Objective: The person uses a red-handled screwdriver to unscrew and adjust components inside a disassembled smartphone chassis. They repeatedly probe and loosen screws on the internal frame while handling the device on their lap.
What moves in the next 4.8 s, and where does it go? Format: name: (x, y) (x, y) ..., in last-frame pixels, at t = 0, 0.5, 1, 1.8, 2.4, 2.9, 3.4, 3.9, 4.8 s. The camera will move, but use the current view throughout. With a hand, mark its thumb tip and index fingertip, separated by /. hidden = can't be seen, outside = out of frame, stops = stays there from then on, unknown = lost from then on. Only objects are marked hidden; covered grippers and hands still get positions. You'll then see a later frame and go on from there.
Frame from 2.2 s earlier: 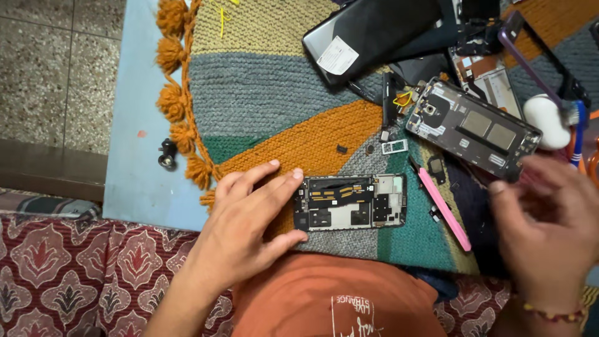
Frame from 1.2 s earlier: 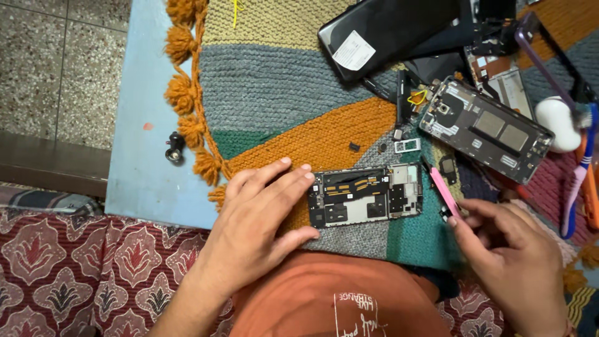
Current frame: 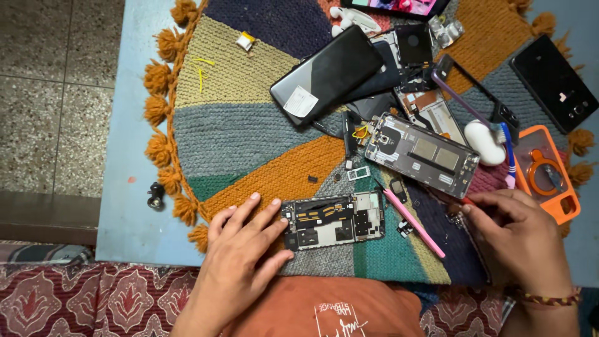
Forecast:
red-handled screwdriver: (466, 200) (549, 238) (389, 209) (305, 203) (303, 204) (303, 203) (305, 201) (305, 201) hidden
left hand: (289, 255)/(282, 220) (294, 251)/(290, 228) (292, 253)/(290, 230) (293, 251)/(291, 229) stops
right hand: (468, 210)/(475, 197) (516, 240)/(515, 215) (382, 223)/(378, 202) (305, 216)/(308, 199) (304, 215)/(306, 198) (303, 216)/(307, 198) (305, 212)/(306, 194) (304, 211)/(308, 193) (306, 226)/(295, 214)

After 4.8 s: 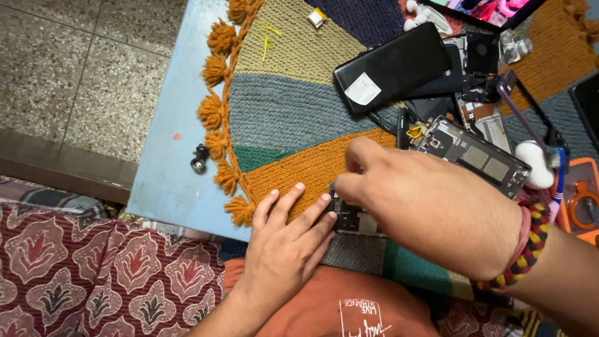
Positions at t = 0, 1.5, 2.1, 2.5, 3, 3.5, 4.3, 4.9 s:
right hand: (365, 210)/(352, 196) (372, 208)/(361, 197) (368, 205)/(359, 185) (371, 204)/(363, 190) (368, 207)/(371, 192) (377, 202)/(381, 189) (370, 214)/(380, 197) (359, 212)/(372, 197)

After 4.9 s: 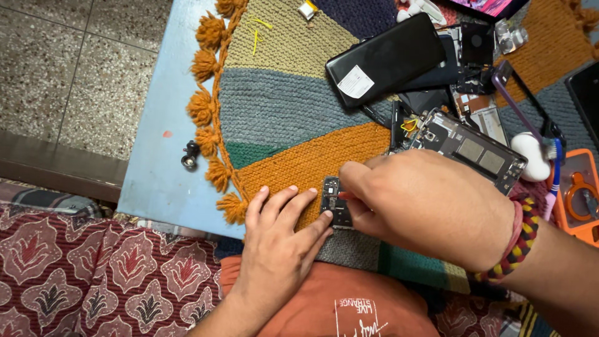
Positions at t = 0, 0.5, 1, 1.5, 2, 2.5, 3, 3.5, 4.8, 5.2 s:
open smartphone chassis with orange flex cables: (338, 206) hidden hidden hidden (375, 204) (374, 204) (375, 204) (373, 202) (367, 190) (356, 190)
red-handled screwdriver: (346, 196) hidden hidden hidden (323, 213) (341, 206) (340, 214) (329, 220) (418, 241) (381, 205)
left hand: (327, 235)/(329, 214) (319, 238)/(318, 225) (322, 239)/(320, 215) (315, 217)/(316, 199) (322, 215)/(329, 192) (334, 209)/(337, 186) (339, 216)/(338, 205) (324, 217)/(344, 184) (326, 253)/(323, 202) (334, 272)/(352, 251)
right hand: (350, 207)/(362, 192) (334, 225)/(334, 214) (332, 227)/(331, 216) (317, 232)/(308, 189) (379, 232)/(397, 173) (379, 231)/(390, 177) (372, 236)/(381, 179) (370, 232)/(378, 179) (431, 218)/(425, 218) (391, 188)/(389, 191)

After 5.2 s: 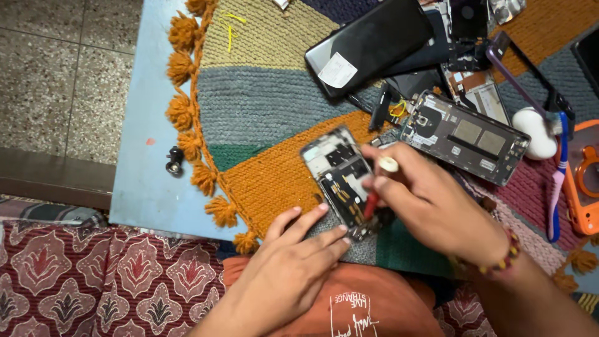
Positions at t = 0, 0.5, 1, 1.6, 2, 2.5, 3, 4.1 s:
open smartphone chassis with orange flex cables: (346, 183) (357, 186) (337, 205) (326, 205) stops
red-handled screwdriver: (374, 197) (473, 186) (442, 192) (427, 186) (415, 179) (402, 184) (395, 184) hidden
left hand: (329, 268)/(346, 246) (356, 231)/(365, 174) (350, 237)/(355, 192) (339, 228)/(363, 194) (341, 229)/(363, 194) stops
right hand: (383, 178)/(381, 181) (501, 191)/(521, 171) (456, 204)/(476, 180) (434, 197)/(454, 177) (418, 193)/(445, 181) (418, 207)/(439, 192) (427, 215)/(395, 185) (423, 213)/(393, 166)

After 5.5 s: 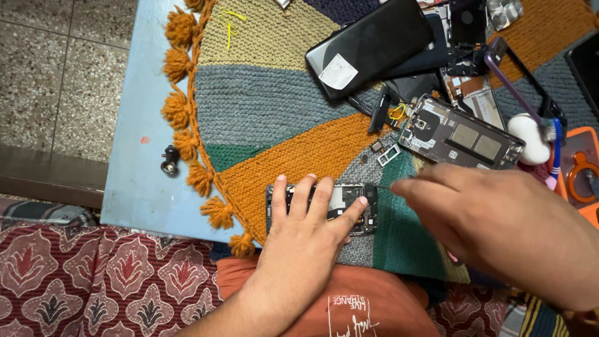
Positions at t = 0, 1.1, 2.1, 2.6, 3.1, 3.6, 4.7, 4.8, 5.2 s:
red-handled screwdriver: (393, 188) (394, 189) (381, 188) (380, 187) (380, 190) (380, 191) (389, 187) stops
left hand: (342, 234)/(361, 200) (349, 245)/(353, 203) (346, 243)/(351, 202) stops
right hand: (429, 224)/(396, 185) (409, 217)/(406, 190) (417, 224)/(391, 200) (426, 222)/(388, 184) (418, 233)/(394, 213) (405, 221)/(388, 199) (396, 212)/(396, 168) (402, 219)/(399, 186) (403, 217)/(402, 188)

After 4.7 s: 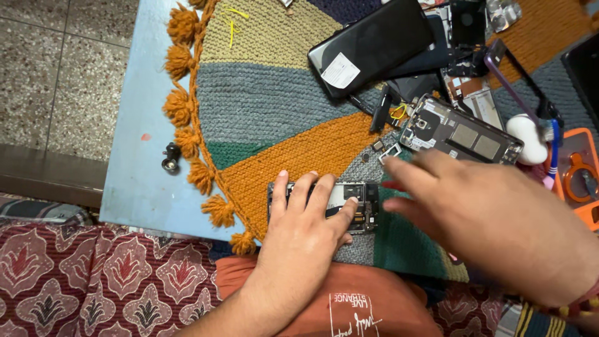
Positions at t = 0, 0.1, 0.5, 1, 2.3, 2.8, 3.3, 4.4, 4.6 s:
red-handled screwdriver: (390, 185) (389, 187) (389, 188) (389, 187) (381, 188) (384, 186) (397, 197) (414, 188) (413, 188)
left hand: (348, 239)/(353, 201) (348, 239)/(353, 201) (348, 239)/(353, 200) (349, 240)/(352, 202) (348, 238)/(352, 201) (349, 241)/(352, 201) (351, 238)/(350, 197) (350, 221)/(349, 194) (360, 233)/(353, 197)
right hand: (397, 210)/(398, 167) (404, 217)/(400, 185) (404, 215)/(403, 187) (403, 211)/(422, 202) (421, 224)/(377, 180) (419, 219)/(392, 181) (422, 227)/(406, 201) (426, 206)/(427, 187) (424, 205)/(426, 185)

